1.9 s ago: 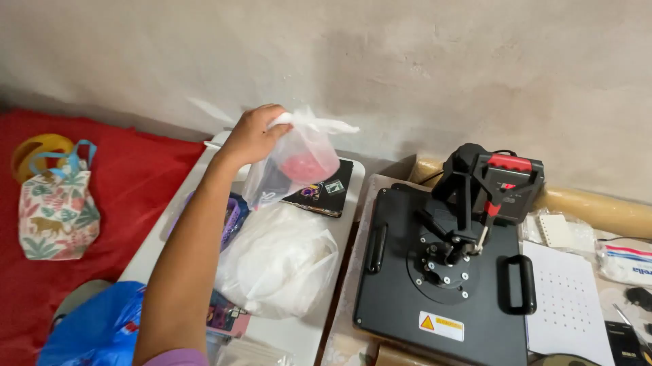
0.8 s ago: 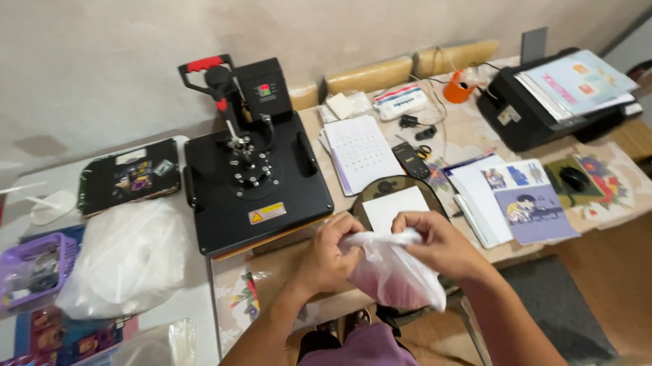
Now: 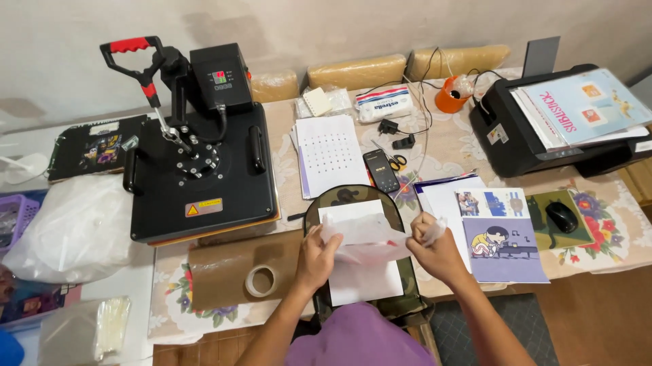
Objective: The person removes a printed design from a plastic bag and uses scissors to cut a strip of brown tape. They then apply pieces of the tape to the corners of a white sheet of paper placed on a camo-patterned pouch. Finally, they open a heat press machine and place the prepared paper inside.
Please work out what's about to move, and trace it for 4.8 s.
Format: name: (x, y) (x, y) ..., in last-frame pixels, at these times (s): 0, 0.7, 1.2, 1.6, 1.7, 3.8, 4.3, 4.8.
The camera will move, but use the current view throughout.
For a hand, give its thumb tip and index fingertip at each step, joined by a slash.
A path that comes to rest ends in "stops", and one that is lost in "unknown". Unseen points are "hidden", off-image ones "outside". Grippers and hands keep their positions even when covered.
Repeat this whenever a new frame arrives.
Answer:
translucent plastic bag with red contents: (367, 242) (368, 250) (368, 255) (365, 259) (367, 254) outside outside (26, 181)
left hand: (337, 236)/(334, 243) (343, 266)/(352, 242) (341, 270)/(344, 235) (339, 279)/(344, 244) (338, 278)/(344, 244) outside outside (129, 263)/(127, 256)
right hand: (412, 241)/(429, 246) (381, 260)/(379, 249) (348, 260)/(347, 261) (352, 251)/(352, 254) (350, 246)/(353, 249) unknown

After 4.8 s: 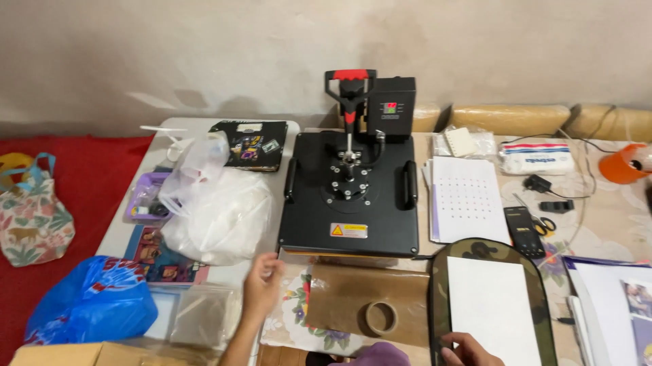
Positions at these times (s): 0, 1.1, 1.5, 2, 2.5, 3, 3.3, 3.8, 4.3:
left hand: (280, 267)/(277, 258) outside outside outside outside outside outside outside outside

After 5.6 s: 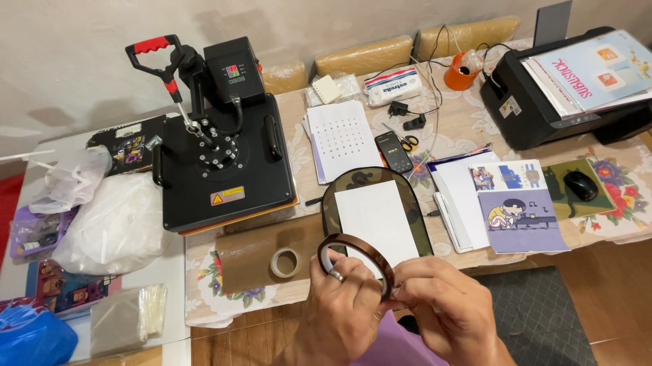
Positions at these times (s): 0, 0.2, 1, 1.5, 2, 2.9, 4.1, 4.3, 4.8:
thin dark amber tape roll: (357, 268) (356, 267) (354, 265) (357, 269) (355, 262) (356, 266) (369, 261) (374, 242) (392, 203)
left hand: (372, 288)/(374, 289) (385, 291)/(373, 285) (392, 294)/(365, 287) (388, 296)/(363, 296) (385, 297)/(358, 304) (389, 300)/(366, 305) (382, 281)/(383, 249) (388, 254)/(389, 228) (407, 219)/(401, 207)
right hand: (408, 287)/(399, 292) (403, 288)/(402, 290) (395, 285)/(397, 271) (396, 287)/(404, 288) (395, 293)/(402, 293) (391, 284)/(388, 277) (419, 250)/(415, 245) (430, 235)/(424, 229) (423, 265)/(430, 258)

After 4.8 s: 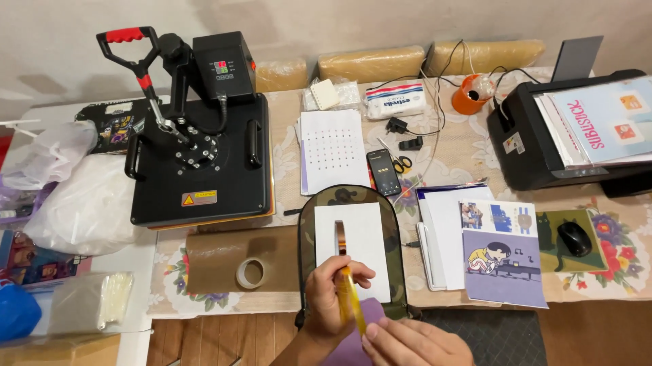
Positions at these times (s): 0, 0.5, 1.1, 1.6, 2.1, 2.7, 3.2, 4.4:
thin dark amber tape roll: (342, 256) (333, 272) (335, 248) (369, 219) (368, 230) (379, 244) (381, 261) (363, 281)
black and yellow scissors: (397, 161) (397, 161) (397, 161) (399, 163) (425, 170) (472, 254) (448, 281) (449, 275)
left hand: (354, 278)/(350, 263) (366, 308)/(365, 294) (366, 275)/(348, 264) (380, 253)/(360, 229) (369, 260)/(358, 235) (380, 271)/(376, 234) (383, 294)/(381, 247) (376, 308)/(362, 247)
right hand: (362, 331)/(367, 328) (408, 341)/(395, 312) (408, 173)/(407, 163) (400, 168)/(408, 167) (425, 173)/(428, 167) (495, 269)/(484, 226) (468, 291)/(459, 256) (468, 289)/(471, 251)

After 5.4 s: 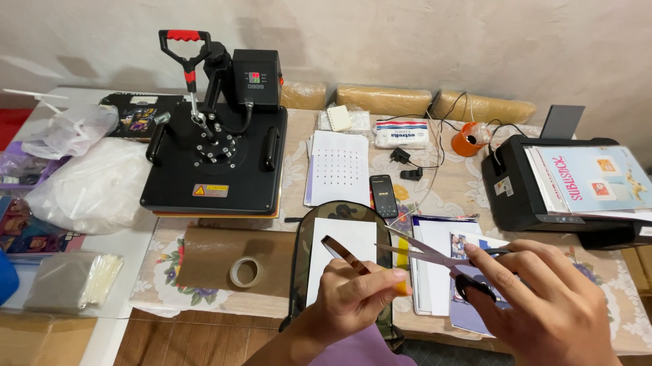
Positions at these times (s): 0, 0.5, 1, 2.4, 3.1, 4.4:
thin dark amber tape roll: (348, 260) (346, 256) (338, 242) (368, 237) (376, 243) (325, 260)
black and yellow scissors: (451, 262) (454, 258) (449, 257) (457, 272) (460, 278) (450, 222)
small piece of amber tape: (402, 253) (404, 248) (386, 248) hidden hidden (327, 225)
small piece of amber tape: hidden hidden hidden (413, 260) (416, 263) (349, 242)
left hand: (403, 288)/(402, 272) (400, 286)/(397, 275) (383, 261)/(385, 250) (406, 276)/(416, 258) (413, 275)/(424, 257) (346, 265)/(326, 221)
right hand: (464, 279)/(469, 245) (465, 272)/(472, 243) (459, 281)/(462, 243) (477, 298)/(472, 263) (481, 300)/(472, 271) (442, 223)/(452, 225)

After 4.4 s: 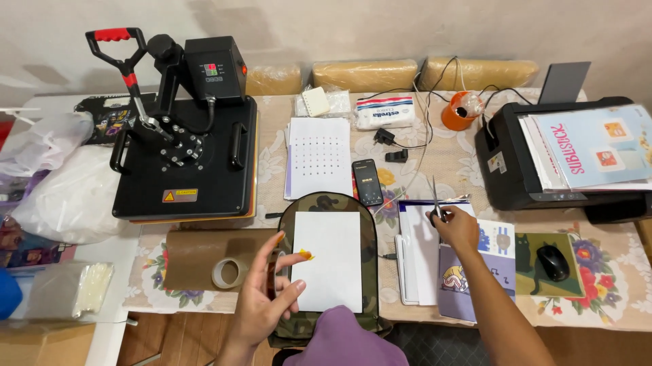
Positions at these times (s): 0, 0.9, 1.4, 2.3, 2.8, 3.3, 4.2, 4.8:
thin dark amber tape roll: (278, 277) (288, 276) (277, 292) (251, 308) (230, 334) (233, 333) (237, 331) (239, 330)
black and yellow scissors: (438, 208) (430, 191) stops
small piece of amber tape: (280, 238) (263, 244) (267, 259) (246, 285) (223, 312) (225, 312) (230, 311) (233, 311)
small piece of amber tape: (305, 254) (302, 249) (305, 269) (295, 285) (284, 275) (294, 273) stops
left hand: (301, 281)/(280, 232) (296, 279)/(266, 239) (294, 287)/(272, 254) (264, 302)/(248, 284) (247, 323)/(226, 308) (250, 322)/(230, 308) (253, 322)/(234, 307) (255, 321)/(237, 307)
right hand: (428, 211)/(441, 210) (360, 227)/(357, 217) (318, 273)/(320, 262) (290, 288)/(292, 273) (282, 276)/(287, 267) (291, 273)/(301, 267) stops

